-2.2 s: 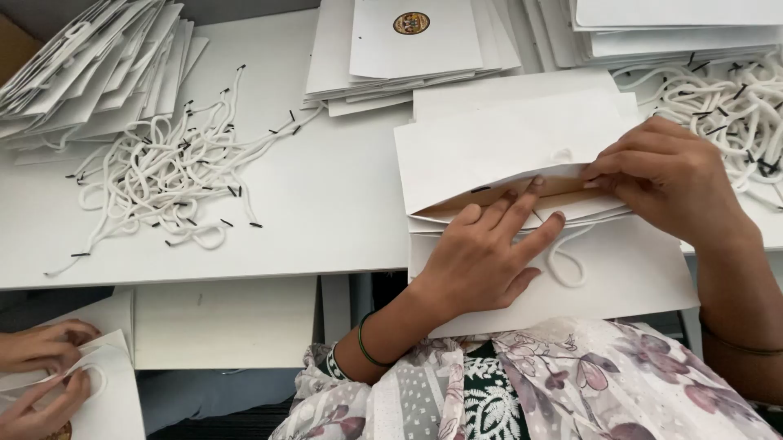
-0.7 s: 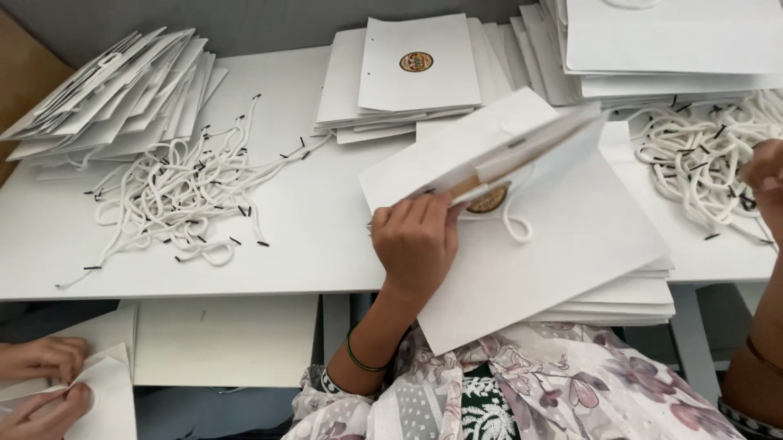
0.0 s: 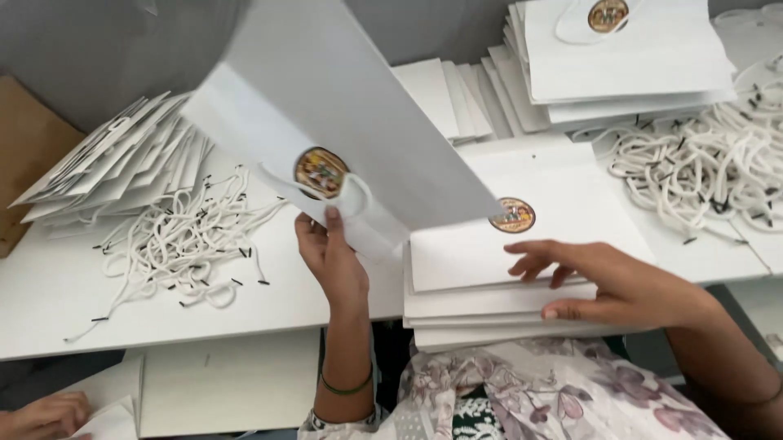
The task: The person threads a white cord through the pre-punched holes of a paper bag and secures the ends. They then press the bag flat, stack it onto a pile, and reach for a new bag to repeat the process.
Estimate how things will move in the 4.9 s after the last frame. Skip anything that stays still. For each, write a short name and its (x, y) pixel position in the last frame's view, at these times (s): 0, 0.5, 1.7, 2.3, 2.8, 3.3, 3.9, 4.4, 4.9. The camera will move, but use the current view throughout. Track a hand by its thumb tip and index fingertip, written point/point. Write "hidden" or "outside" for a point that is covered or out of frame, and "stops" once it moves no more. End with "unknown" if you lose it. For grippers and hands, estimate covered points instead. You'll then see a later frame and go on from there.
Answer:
white paper bag with round logo: (336, 128) (171, 211) hidden (634, 73) stops
left hand: (330, 211)/(322, 202) (231, 260)/(232, 242) (438, 284)/(456, 271) (448, 255)/(459, 252) (488, 258)/(485, 238) (577, 308)/(588, 211) (414, 186)/(407, 143) (568, 184)/(562, 176) (562, 239)/(573, 195)
right hand: (540, 312)/(505, 250) (530, 287)/(509, 219) unknown

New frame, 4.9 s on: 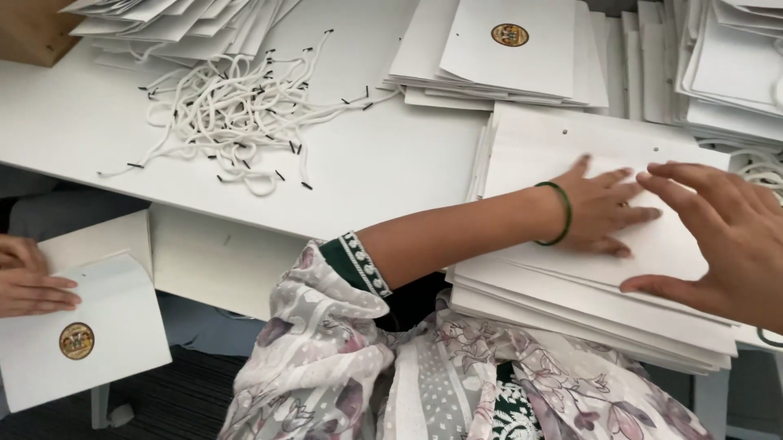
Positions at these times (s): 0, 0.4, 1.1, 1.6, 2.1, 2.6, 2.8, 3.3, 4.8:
white paper bag with round logo: (599, 202) (604, 214) (613, 217) (620, 220) (631, 226) (629, 210) (641, 204) (633, 229) (661, 268)
stack of flat white paper bags: (593, 244) (595, 243) (599, 239) (606, 238) (618, 236) (617, 216) (626, 206) (646, 141) (646, 141)
left hand: (624, 259)/(657, 219) (603, 283)/(628, 208) (564, 299)/(580, 221) (564, 308)/(571, 218) (544, 338)/(587, 239) (563, 312)/(594, 223) (566, 309)/(598, 220) (547, 278)/(570, 193) (573, 233)/(574, 181)
right hand: (627, 291)/(644, 184) (613, 304)/(621, 227) (608, 304)/(624, 228) (621, 316)/(628, 236) (782, 269)/outside (762, 278)/outside outside outside (594, 206)/(601, 203)

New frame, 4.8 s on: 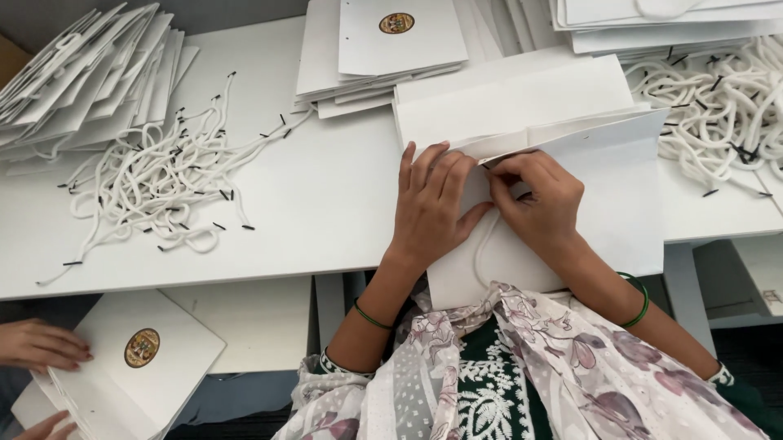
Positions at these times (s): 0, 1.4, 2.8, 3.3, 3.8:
white cord with black tips: (481, 248) (480, 248) (479, 242) (480, 227) (518, 226)
left hand: (490, 203)/(469, 157) (485, 203)/(472, 168) (474, 192)/(464, 179) (476, 194)/(461, 168) (482, 196)/(476, 154)
right hand: (496, 173)/(499, 169) (487, 177)/(500, 189) (483, 182)/(480, 167) (487, 186)/(502, 184) (513, 191)/(510, 195)

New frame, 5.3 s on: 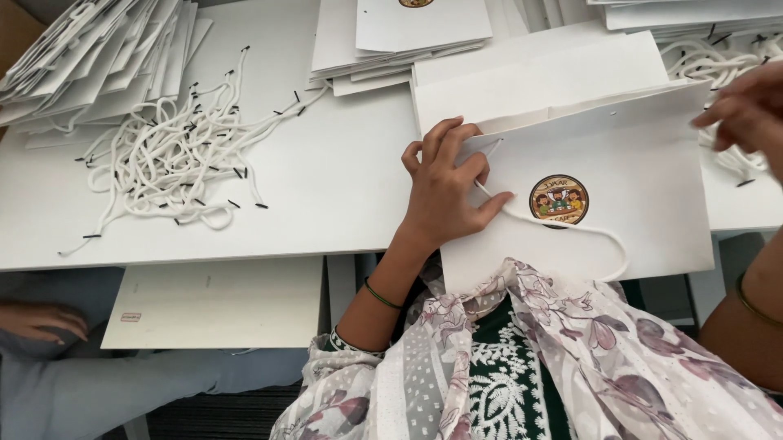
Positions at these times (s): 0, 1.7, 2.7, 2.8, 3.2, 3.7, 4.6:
white cord with black tips: (569, 227) (589, 180) (563, 205) (563, 205) (562, 208) (561, 213) (584, 186)
right hand: (687, 127)/(685, 136) (728, 143)/(707, 138) (609, 121)/(627, 131) (604, 117)/(616, 115) (615, 141)/(635, 130) (612, 136)/(618, 128) (654, 164)/(665, 163)

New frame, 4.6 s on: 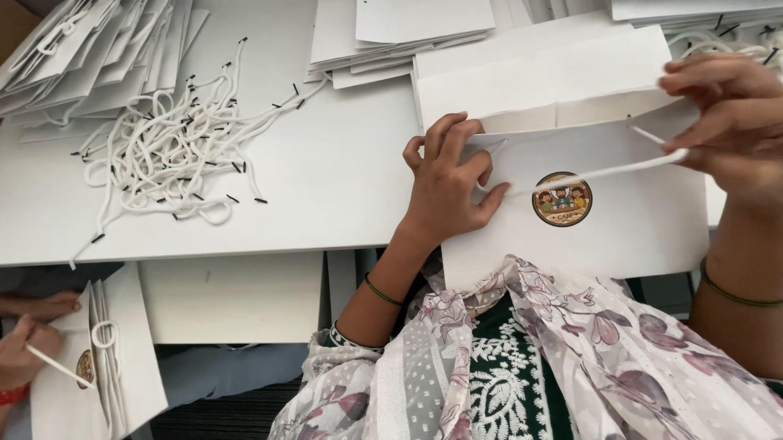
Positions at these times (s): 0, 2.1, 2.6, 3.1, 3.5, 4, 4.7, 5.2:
white paper bag with round logo: (573, 196) (588, 196) (587, 198) (589, 198) (580, 198) stops
white cord with black tips: (593, 175) (607, 234) (606, 236) (611, 232) (603, 229) (600, 236) stops
white cord with black tips: hidden hidden hidden hidden (571, 95) (570, 48) (572, 40) (567, 41)
left hand: (501, 188)/(476, 190) (583, 241)/(584, 181) (579, 241)/(581, 185) (585, 244)/(582, 176) (574, 247)/(573, 182) stops
right hand: (669, 151)/(680, 150) (751, 106)/(740, 91) unknown

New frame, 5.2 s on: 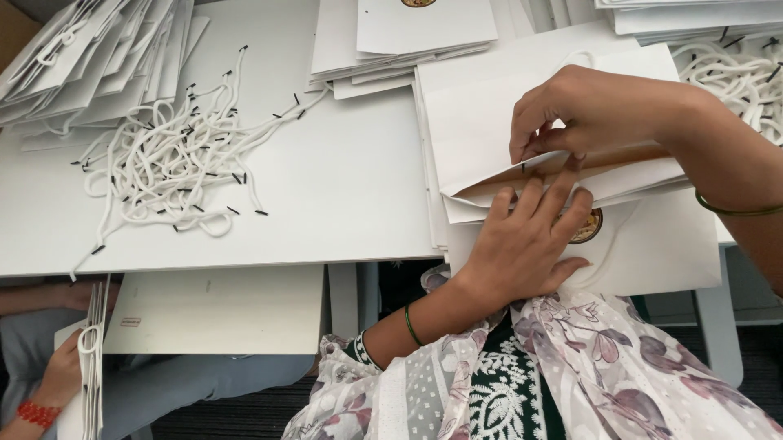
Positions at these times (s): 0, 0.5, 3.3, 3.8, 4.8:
right hand: (537, 152)/(516, 152) (560, 171)/(529, 159) (743, 63)/(733, 70) (665, 123)/(646, 125) (658, 159)/(638, 145)

